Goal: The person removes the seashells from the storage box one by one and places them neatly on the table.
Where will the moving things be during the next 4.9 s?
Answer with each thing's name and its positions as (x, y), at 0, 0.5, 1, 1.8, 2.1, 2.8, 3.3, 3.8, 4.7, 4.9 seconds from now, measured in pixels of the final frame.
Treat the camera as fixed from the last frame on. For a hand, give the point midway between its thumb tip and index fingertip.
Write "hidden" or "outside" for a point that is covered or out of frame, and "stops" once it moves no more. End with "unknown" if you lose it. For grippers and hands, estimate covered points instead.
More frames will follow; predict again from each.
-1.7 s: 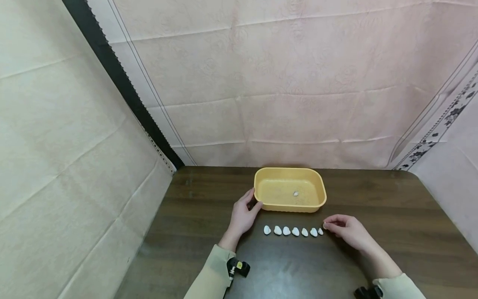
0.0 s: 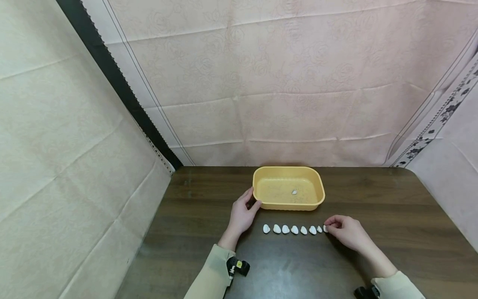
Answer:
right hand: (324, 227) (324, 227) (325, 227) (327, 219) (320, 208) (291, 190) (291, 192) (289, 192) (290, 183) (293, 185)

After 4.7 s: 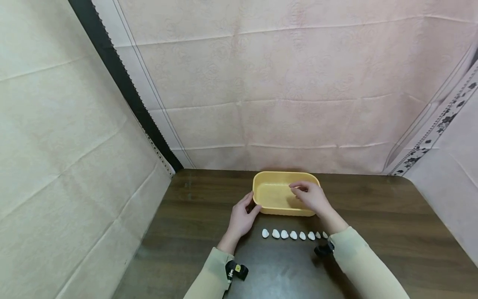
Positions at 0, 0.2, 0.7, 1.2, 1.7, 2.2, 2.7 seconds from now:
tiny white seashell: (294, 188) (296, 189) (303, 192) (316, 202) (330, 223) (331, 234) (330, 234)
right hand: (290, 188) (293, 189) (300, 192) (314, 203) (328, 224) (329, 233) (328, 233)

